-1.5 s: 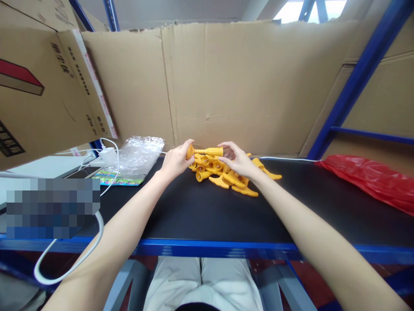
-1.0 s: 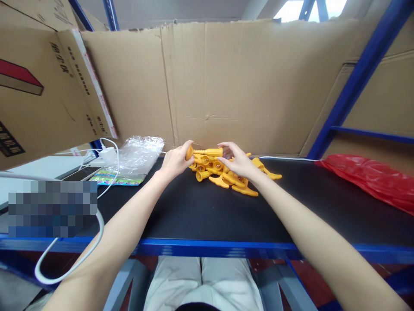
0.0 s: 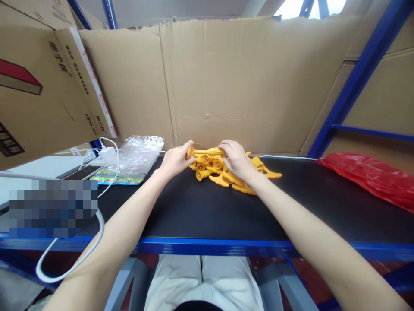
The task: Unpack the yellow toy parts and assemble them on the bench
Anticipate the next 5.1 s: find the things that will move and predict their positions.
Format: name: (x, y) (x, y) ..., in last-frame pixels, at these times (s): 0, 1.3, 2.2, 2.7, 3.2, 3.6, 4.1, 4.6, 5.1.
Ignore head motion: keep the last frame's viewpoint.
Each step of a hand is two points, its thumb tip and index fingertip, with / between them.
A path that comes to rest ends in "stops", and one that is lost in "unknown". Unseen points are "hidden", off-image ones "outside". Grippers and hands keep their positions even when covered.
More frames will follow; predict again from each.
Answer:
yellow T-handle corkscrew: (192, 151) (164, 161) (166, 157) (162, 157) hidden hidden hidden (161, 160) (161, 160)
yellow corkscrew sleeve: (216, 151) (224, 152) (274, 138) (267, 148) (262, 155) stops
yellow T-handle corkscrew: (272, 174) (272, 174) (272, 174) (272, 174) (272, 174) (268, 173) (269, 167) (205, 132) (195, 147)
yellow corkscrew sleeve: (257, 162) (257, 162) (257, 162) (257, 162) (257, 162) (256, 161) (264, 147) (226, 134) (217, 152)
left hand: (193, 156)/(194, 144) (172, 173)/(172, 172) (166, 166)/(170, 162) (170, 164)/(175, 160) (171, 161)/(177, 157) (174, 156)/(178, 153) (177, 152)/(181, 148) (195, 150)/(199, 134) (197, 154)/(197, 142)
right hand: (226, 156)/(217, 150) (229, 157)/(223, 150) (268, 140)/(274, 142) unknown

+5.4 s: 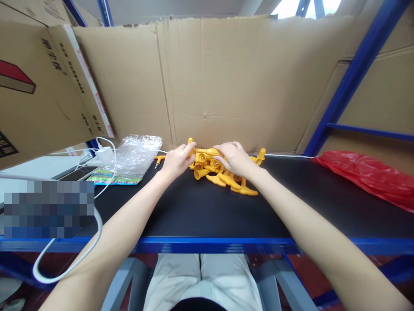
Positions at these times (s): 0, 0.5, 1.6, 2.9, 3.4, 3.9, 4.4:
yellow T-handle corkscrew: (193, 149) (194, 151) (194, 158) (165, 151) (164, 152) (169, 159) (166, 157)
yellow corkscrew sleeve: (214, 152) (214, 152) (213, 155) (265, 154) stops
left hand: (192, 154)/(194, 146) (197, 157)/(198, 151) (197, 163)/(197, 160) (166, 155)/(170, 151) (164, 156)/(170, 151) (166, 160)/(169, 158) (163, 165)/(167, 162)
right hand: (216, 157)/(213, 150) (220, 154)/(215, 153) (215, 159)/(211, 156) (264, 158)/(268, 156) (263, 161)/(268, 160) (258, 157)/(259, 157) (250, 160)/(253, 157)

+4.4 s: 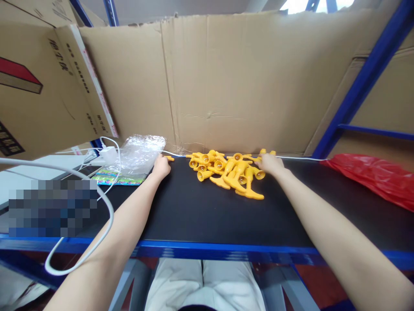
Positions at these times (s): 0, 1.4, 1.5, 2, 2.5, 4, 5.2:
yellow T-handle corkscrew: hidden (196, 152) (196, 152) (196, 155) (198, 156) (166, 148) (174, 158)
yellow corkscrew sleeve: hidden (217, 153) (217, 153) (216, 155) (217, 159) (247, 143) (277, 153)
left hand: (166, 165)/(170, 163) (199, 158)/(198, 148) (199, 158)/(198, 149) (199, 160)/(199, 152) (201, 162)/(200, 154) (165, 157)/(172, 150) (175, 159)/(176, 157)
right hand: (255, 162)/(258, 159) (220, 157)/(215, 148) (219, 157)/(215, 148) (221, 155)/(216, 154) (219, 159)/(215, 157) (245, 146)/(239, 140) (274, 154)/(276, 153)

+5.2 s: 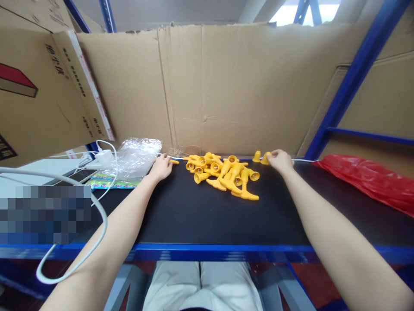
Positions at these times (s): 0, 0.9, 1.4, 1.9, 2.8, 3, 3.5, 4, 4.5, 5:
yellow corkscrew sleeve: (269, 155) hidden hidden (260, 160) stops
yellow T-handle corkscrew: (230, 185) (230, 185) (230, 185) (230, 185) (230, 185) (230, 185) (232, 185) (208, 171) (192, 153) (193, 155)
yellow corkscrew sleeve: (236, 169) (236, 169) (236, 169) (236, 169) (236, 169) (236, 169) (235, 167) (222, 155) (214, 152) (216, 154)
left hand: (171, 162)/(172, 159) (175, 166)/(178, 164) (176, 166)/(180, 164) (177, 166)/(180, 165) (177, 166)/(181, 165) (177, 166)/(181, 165) (180, 161)/(185, 160) (215, 175)/(208, 162) (195, 158)/(195, 149) (196, 159)/(197, 152)
right hand: (267, 155)/(269, 155) (256, 158)/(250, 152) (258, 156)/(253, 148) (263, 158)/(257, 152) (260, 153)/(256, 148) (252, 151)/(248, 150) (234, 159)/(236, 161) (227, 146)/(228, 151) (221, 150)/(224, 147) (221, 159)/(219, 152)

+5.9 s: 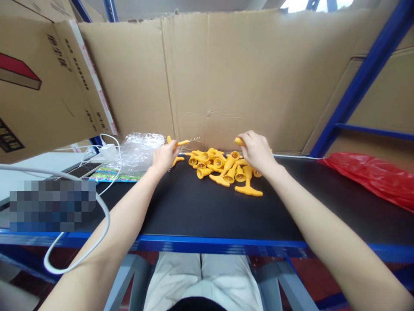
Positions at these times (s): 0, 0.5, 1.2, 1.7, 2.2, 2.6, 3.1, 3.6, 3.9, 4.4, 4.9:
yellow T-handle corkscrew: (176, 143) (163, 146) (168, 155) (167, 155) (167, 155) hidden hidden hidden hidden hidden hidden
yellow corkscrew sleeve: (240, 141) (241, 143) (258, 135) (286, 150) (277, 157) (273, 155) hidden hidden hidden (274, 154) (274, 154)
yellow T-handle corkscrew: hidden hidden hidden hidden hidden hidden hidden hidden (236, 136) (197, 149) (196, 152)
yellow corkscrew sleeve: hidden hidden hidden hidden hidden hidden hidden (254, 157) (251, 141) (214, 151) (214, 154)
left hand: (177, 149)/(177, 146) (163, 155)/(168, 149) (174, 158)/(173, 160) (176, 156)/(175, 157) (176, 156)/(175, 157) (176, 156)/(175, 157) (179, 156)/(180, 155) (182, 155)/(187, 152) (193, 153)/(198, 141) (201, 155)/(201, 145) (198, 157)/(199, 150)
right hand: (243, 145)/(236, 139) (242, 147)/(237, 141) (253, 138)/(256, 133) (284, 150)/(287, 145) (277, 165)/(280, 152) (267, 159)/(275, 149) unknown

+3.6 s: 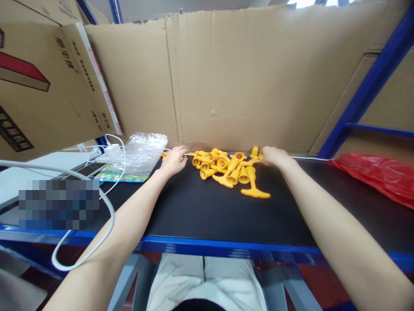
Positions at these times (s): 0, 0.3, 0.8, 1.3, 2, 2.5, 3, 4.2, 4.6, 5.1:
yellow T-handle corkscrew: hidden (241, 137) (201, 150) (200, 153) (174, 145) (172, 149) (177, 158) hidden hidden hidden
yellow corkscrew sleeve: (259, 158) (256, 142) (219, 152) (218, 155) (251, 139) (274, 141) (264, 155) hidden hidden (259, 156)
yellow T-handle corkscrew: hidden hidden hidden hidden hidden (232, 157) (232, 157) (234, 150) (197, 143) (198, 152)
yellow corkscrew sleeve: hidden hidden hidden hidden (243, 158) (243, 158) (243, 158) (249, 149) (219, 146) (217, 155)
left hand: (185, 156)/(190, 153) (197, 154)/(202, 142) (205, 156)/(205, 146) (202, 158)/(203, 151) (174, 148)/(174, 145) (170, 157)/(178, 152) (175, 157)/(179, 156) (187, 153)/(192, 149) (200, 155)/(200, 136) (201, 157)/(202, 150)
right hand: (255, 162)/(258, 156) (252, 143)/(251, 137) (220, 156)/(216, 150) (221, 157)/(218, 153) (251, 141)/(248, 138) (271, 143)/(273, 139) (266, 155)/(269, 153) (244, 152)/(245, 148) (229, 154)/(218, 143) (220, 157)/(216, 153)

